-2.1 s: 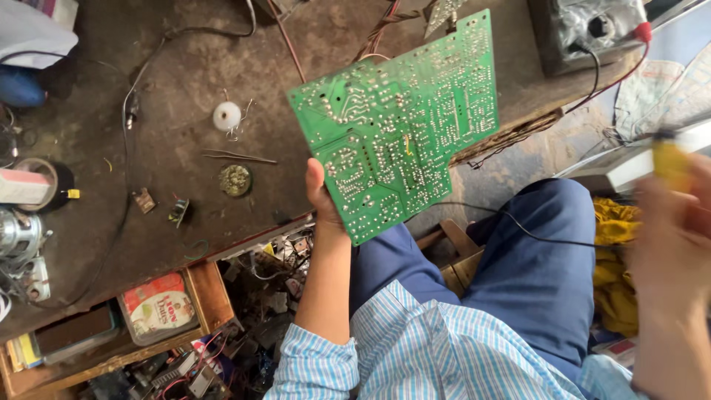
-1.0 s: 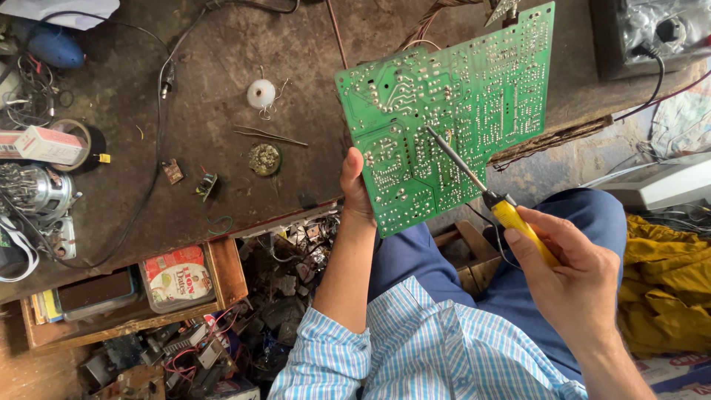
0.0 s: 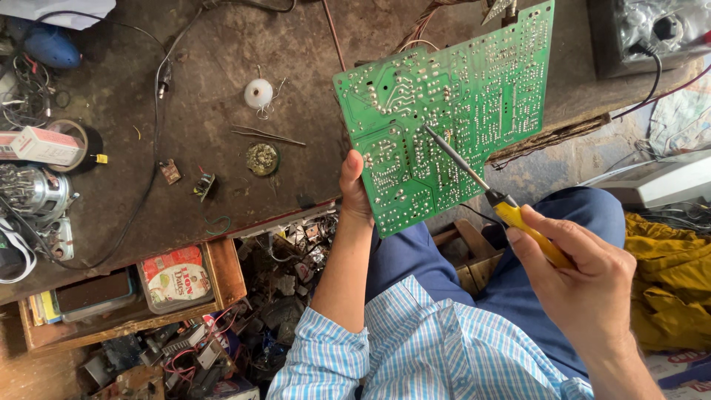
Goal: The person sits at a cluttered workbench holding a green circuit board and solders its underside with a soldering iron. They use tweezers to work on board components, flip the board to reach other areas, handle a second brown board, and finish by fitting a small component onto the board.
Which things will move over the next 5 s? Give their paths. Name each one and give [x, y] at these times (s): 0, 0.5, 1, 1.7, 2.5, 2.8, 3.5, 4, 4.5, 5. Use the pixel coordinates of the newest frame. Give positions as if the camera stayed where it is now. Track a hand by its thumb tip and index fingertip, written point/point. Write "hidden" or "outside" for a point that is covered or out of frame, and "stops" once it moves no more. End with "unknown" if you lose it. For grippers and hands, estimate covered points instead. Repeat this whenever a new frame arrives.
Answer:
yellow-handled soldering iron: [501, 204] [506, 209] [510, 205] [532, 205] [498, 192] [481, 188] [482, 185] [488, 185] [503, 185] [651, 181]
left hand: [353, 155]/[394, 129] [355, 160]/[398, 134] [361, 155]/[401, 129] [366, 145]/[412, 127] [353, 142]/[399, 120] [340, 139]/[387, 120] [341, 142]/[379, 105] [346, 140]/[384, 108] [356, 139]/[392, 105] [350, 131]/[393, 108]
right hand: [515, 235]/[529, 210] [524, 239]/[537, 211] [530, 236]/[535, 213] [551, 237]/[563, 211] [516, 219]/[524, 198] [498, 214]/[505, 190] [499, 214]/[509, 192] [504, 213]/[516, 188] [519, 213]/[529, 190] [634, 210]/[635, 202]

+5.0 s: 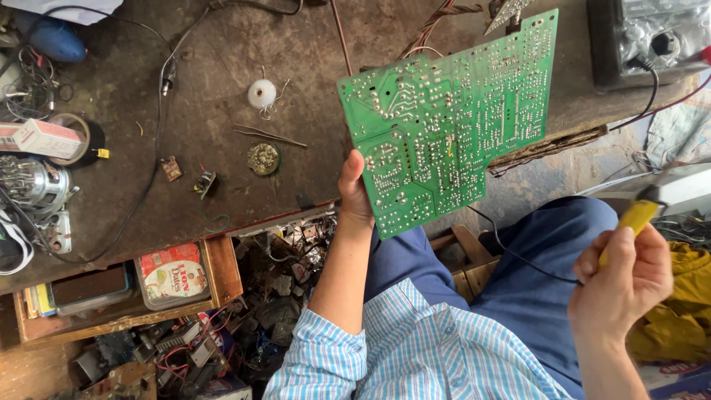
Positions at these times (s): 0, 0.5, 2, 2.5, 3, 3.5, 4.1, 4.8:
green circuit board: [448, 122] [471, 111] [546, 72] stops
test probe with black lead: hidden hidden hidden [524, 289] [572, 215] [488, 108] [499, 66] [502, 61]
test probe with red lead: hidden hidden hidden hidden outside [593, 93] [551, 83] [552, 80]
left hand: [353, 155]/[394, 131] [409, 115]/[413, 102] outside/[700, 234] [527, 299]/[512, 290] [531, 205]/[551, 189] [519, 73]/[514, 42] [527, 50]/[501, 47] [532, 46]/[504, 48]
right hand: [625, 235]/[627, 227] [514, 169]/[523, 147] outside outside outside [586, 102]/[596, 82] [541, 82]/[561, 86] [541, 77]/[557, 81]

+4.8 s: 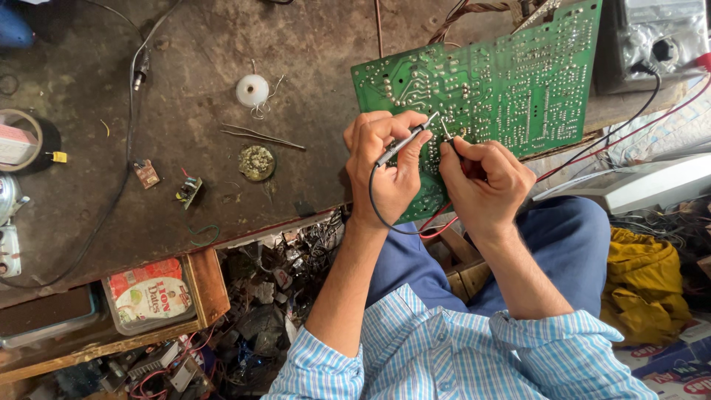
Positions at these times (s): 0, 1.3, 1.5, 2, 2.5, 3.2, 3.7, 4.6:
test probe with black lead: [403, 142] [404, 138] [404, 139] [403, 137] [404, 137] [407, 141] [416, 169] [581, 224]
test probe with red lead: [454, 148] [455, 145] [453, 146] [450, 142] [451, 142] [452, 148] [492, 167] [599, 215]
left hand: [428, 129]/[403, 132] [429, 126]/[404, 131] [429, 126]/[404, 131] [428, 124]/[403, 131] [430, 123]/[405, 130] [431, 127]/[407, 134] [447, 160]/[421, 158] [442, 239]/[427, 239]
right hand: [446, 144]/[459, 149] [448, 144]/[460, 145] [447, 143]/[457, 144] [444, 142]/[454, 143] [445, 141]/[455, 142] [446, 147]/[457, 144] [483, 168]/[497, 159] [599, 218]/[596, 205]

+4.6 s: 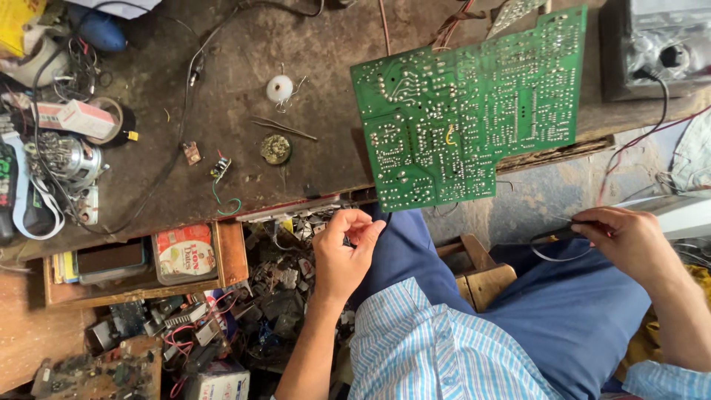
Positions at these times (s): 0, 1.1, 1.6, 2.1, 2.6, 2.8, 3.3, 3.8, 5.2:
green circuit board: [467, 109] [467, 109] [467, 109] [467, 109] [467, 109] [467, 109] [467, 109] [465, 112] [589, 155]
test probe with black lead: [561, 234] [366, 132] [373, 119] [374, 118] [384, 149] [449, 223] hidden hidden hidden
test probe with red lead: [581, 227] [436, 153] [422, 139] [418, 132] [447, 161] [489, 213] hidden hidden hidden
left hand: [382, 222]/[367, 220] [386, 120]/[369, 106] [390, 111]/[372, 99] [391, 110]/[372, 98] [406, 146]/[387, 132] [466, 230]/[461, 210] [387, 179]/[372, 169] [369, 133]/[384, 130] [404, 133]/[391, 71]
right hand: [579, 230]/[579, 216] [430, 160]/[440, 148] [416, 136]/[425, 134] [413, 133]/[420, 124] [441, 169]/[449, 155] [491, 219]/[491, 206] [591, 199]/[611, 185] [507, 147]/[584, 99] [454, 157]/[431, 146]

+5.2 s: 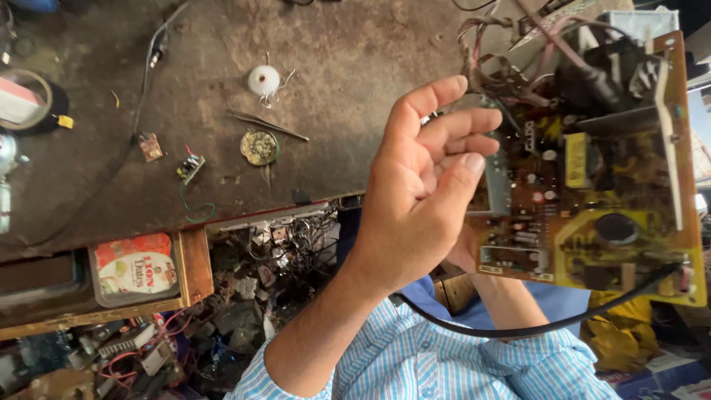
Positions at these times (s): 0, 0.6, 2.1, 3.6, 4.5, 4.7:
green circuit board: [583, 178] [572, 177] [431, 159] [455, 151] [464, 150] [464, 150]
yellow-handled soldering iron: hidden hidden hidden [547, 204] [519, 205] [518, 205]
left hand: [477, 157]/[460, 84] [518, 155]/[504, 96] [361, 149]/[399, 139] [370, 149]/[406, 139] [374, 147]/[413, 142] [374, 147]/[413, 142]
right hand: [486, 178]/[459, 165] [458, 184]/[436, 167] [458, 189]/[465, 177] [560, 229]/[575, 208] [534, 226]/[542, 207] [535, 224]/[542, 203]

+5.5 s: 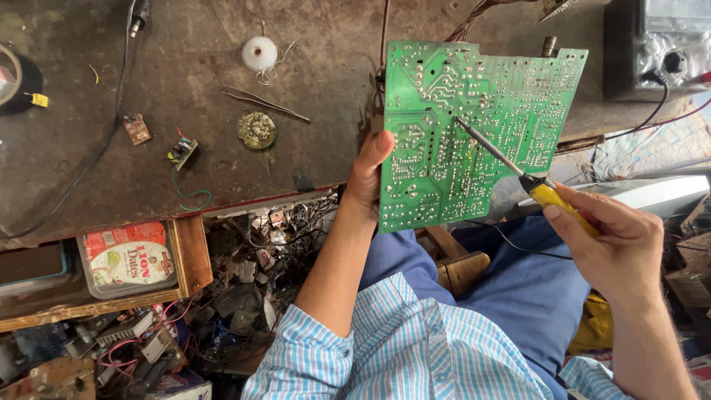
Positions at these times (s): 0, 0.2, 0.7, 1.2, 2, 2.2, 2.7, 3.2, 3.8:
green circuit board: [474, 130] [475, 130] [475, 132] [462, 140] [483, 102] [479, 101] [464, 129] [452, 140] [457, 138]
yellow-handled soldering iron: [537, 189] [537, 189] [539, 194] [654, 195] [319, 172] [295, 148] [537, 204] [509, 232] [502, 219]
left hand: [384, 134]/[425, 128] [383, 134]/[424, 128] [386, 134]/[423, 134] [373, 141]/[410, 126] [385, 110]/[409, 90] [398, 132]/[391, 90] [367, 139]/[405, 129] [350, 141]/[398, 126] [356, 143]/[399, 127]
right hand: [554, 208]/[562, 191] [553, 210]/[562, 188] [556, 216]/[566, 193] [655, 231]/[670, 215] [352, 207]/[345, 178] [316, 177]/[311, 155] [541, 237]/[565, 211] [525, 263]/[539, 241] [517, 251]/[528, 227]

